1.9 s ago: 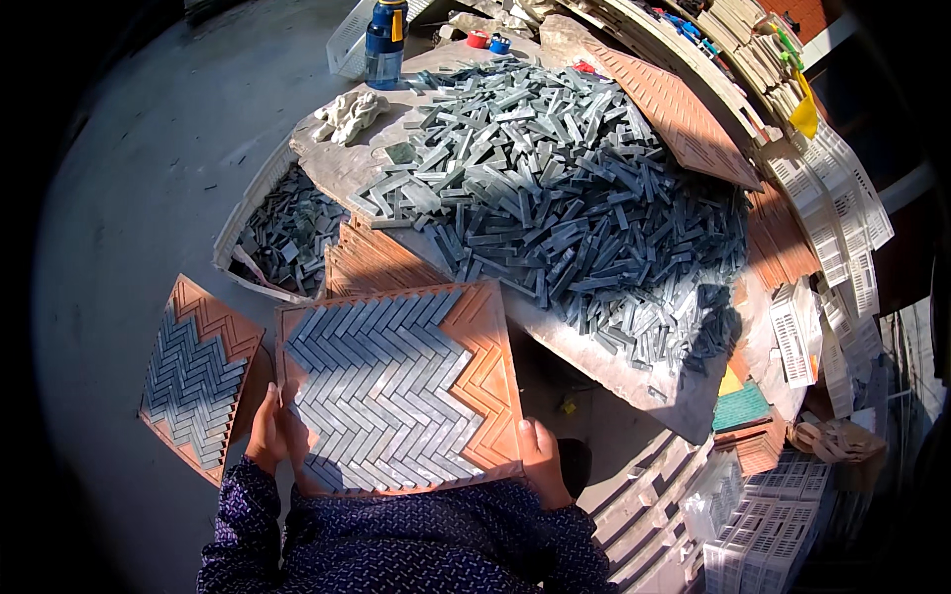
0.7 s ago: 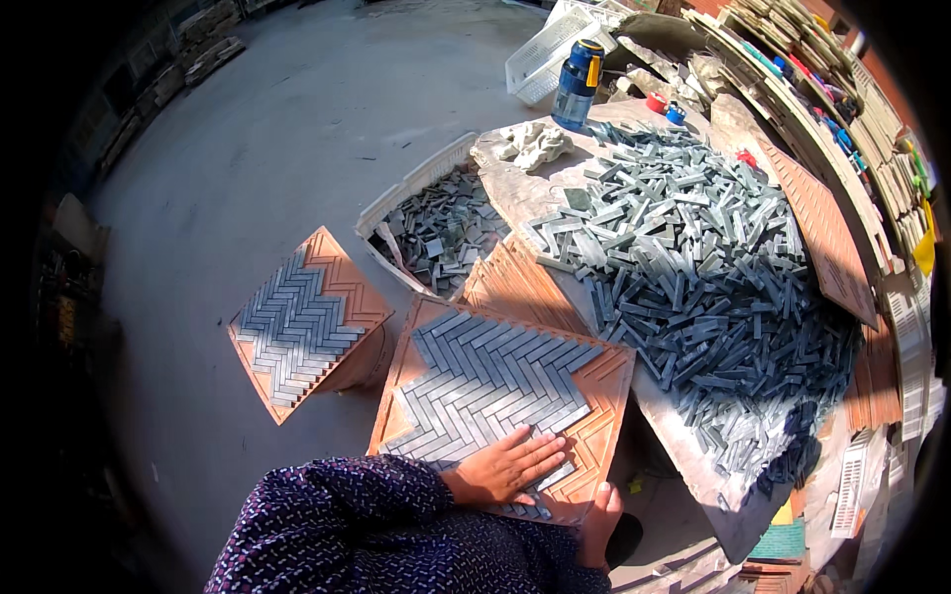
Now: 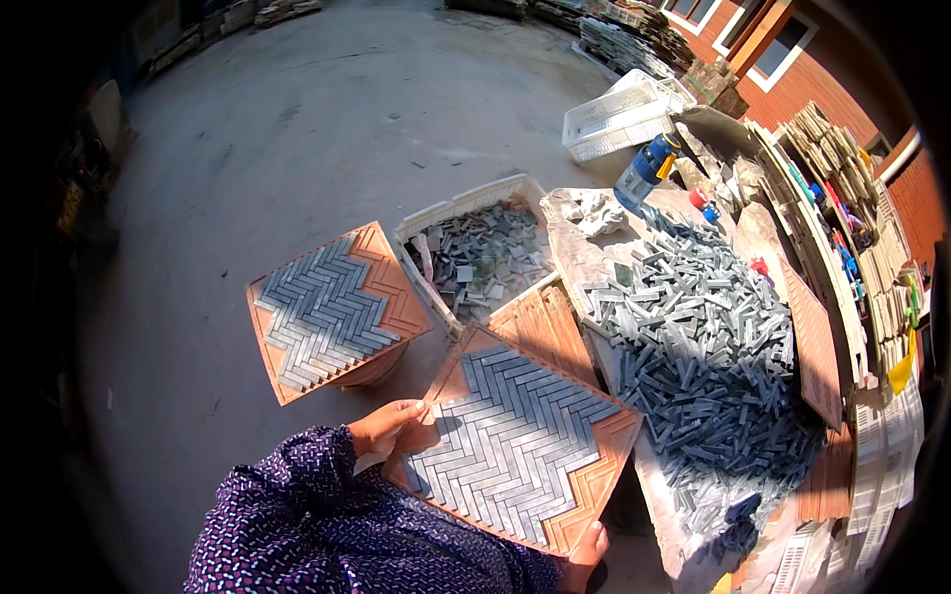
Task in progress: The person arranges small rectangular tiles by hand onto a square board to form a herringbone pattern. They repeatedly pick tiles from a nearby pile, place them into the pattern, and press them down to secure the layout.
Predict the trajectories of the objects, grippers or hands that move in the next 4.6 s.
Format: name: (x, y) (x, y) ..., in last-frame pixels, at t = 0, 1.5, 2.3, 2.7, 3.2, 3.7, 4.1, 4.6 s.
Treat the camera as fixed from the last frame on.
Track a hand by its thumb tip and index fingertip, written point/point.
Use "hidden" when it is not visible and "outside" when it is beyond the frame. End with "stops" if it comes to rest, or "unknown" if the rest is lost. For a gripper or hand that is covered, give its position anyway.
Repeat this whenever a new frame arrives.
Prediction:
orange board filled with gray herringbone tiles: (513, 441) (329, 317) (332, 311) (332, 313) (310, 306) (352, 302) stops
empty orange herringbone mold board: (813, 342) (813, 342) (813, 342) (813, 342) (813, 342) (813, 342) (813, 342) (783, 416)
left hand: (422, 403)/(433, 418) (248, 344)/(268, 341) (251, 328)/(258, 357) (258, 330)/(257, 358) (244, 325)/(242, 333) (540, 387)/(555, 370) (578, 488)/(584, 481) (616, 472)/(627, 461)
right hand: (598, 521)/(584, 525) (560, 472)/(545, 467) (557, 475)/(544, 469) (557, 478)/(542, 471) (573, 480)/(560, 472) (646, 509)/(638, 504) (801, 409)/(784, 391) (706, 498)/(722, 484)

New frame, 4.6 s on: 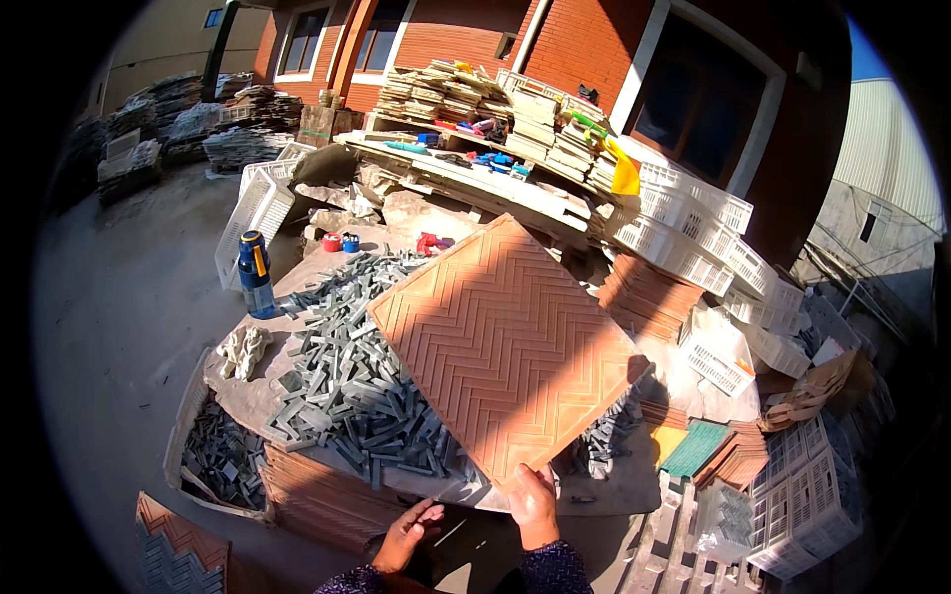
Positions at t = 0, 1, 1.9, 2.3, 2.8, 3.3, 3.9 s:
empty orange herringbone mold board: (508, 349) (462, 570) (454, 566) (455, 577) (472, 575) (471, 575) (451, 566)
left hand: (422, 527)/(434, 504) (391, 574)/(396, 558) (341, 502)/(331, 495) (360, 586)/(358, 587) outside (372, 590)/(366, 583) (407, 394)/(392, 366)
right hand: (519, 467)/(523, 443) outside (540, 550)/(542, 541) (502, 506)/(503, 500) (512, 509)/(516, 505) (501, 515)/(502, 508) (499, 397)/(515, 379)

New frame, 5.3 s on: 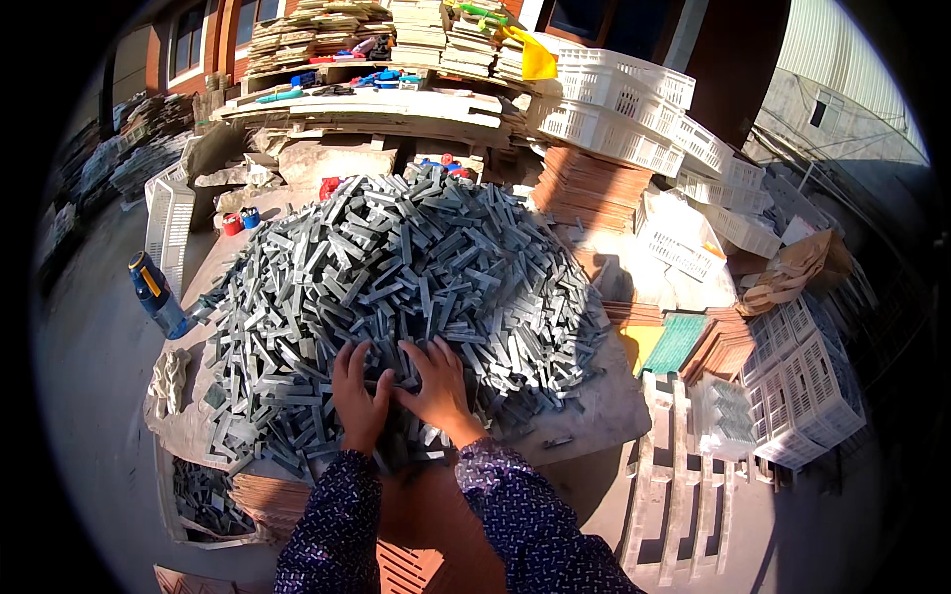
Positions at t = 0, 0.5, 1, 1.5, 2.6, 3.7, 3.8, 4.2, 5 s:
handful of gray rectangular tiles: (397, 379) (410, 448) (425, 508) (428, 530) stops
left hand: (381, 373)/(364, 349) (396, 447)/(400, 435) (409, 560)/(411, 553) (370, 568)/(373, 558) (406, 539)/(383, 502) (382, 545)/(384, 534) (390, 533)/(394, 520) (399, 525)/(406, 509) (322, 544)/(318, 529)
right hand: (395, 389)/(408, 339) (405, 469)/(421, 428) (453, 589)/(445, 564) (489, 569)/(487, 549) (477, 588)/(463, 565) (480, 533)/(478, 514) (470, 542)/(469, 523) (480, 551)/(479, 537) (455, 534)/(454, 523)

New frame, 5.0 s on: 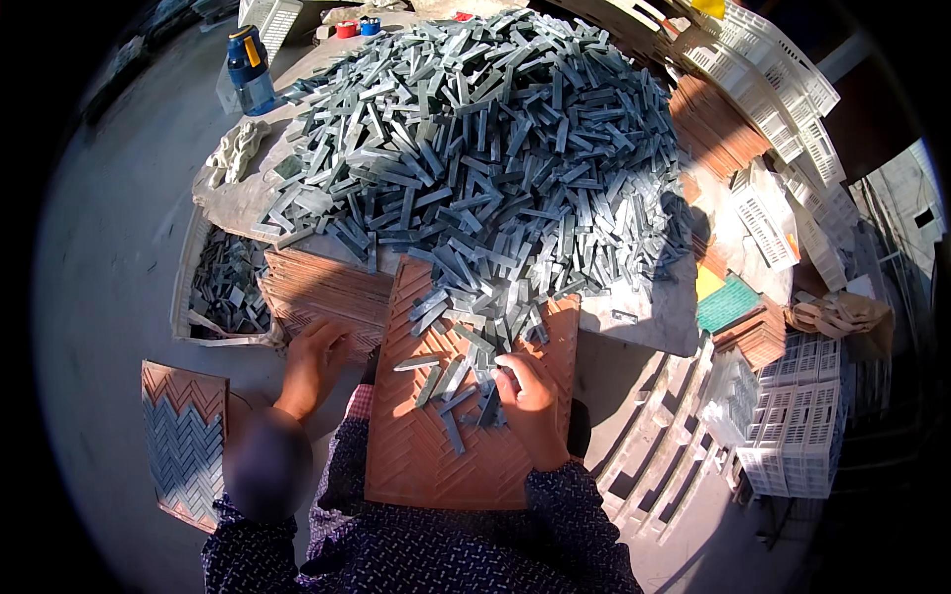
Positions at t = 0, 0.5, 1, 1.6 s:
dark gray-green rectangular tile: (418, 362) (401, 396) (404, 484) (436, 462)
dark gray rectangular tile: (505, 373) (531, 422) (538, 474) (538, 462)
left hand: (348, 344)/(351, 325) (388, 406)/(389, 387) (390, 494)/(394, 478) (420, 472)/(425, 456)
right hand: (498, 369)/(502, 357) (528, 432)/(536, 420) (546, 481)/(550, 468) (535, 478)/(547, 456)

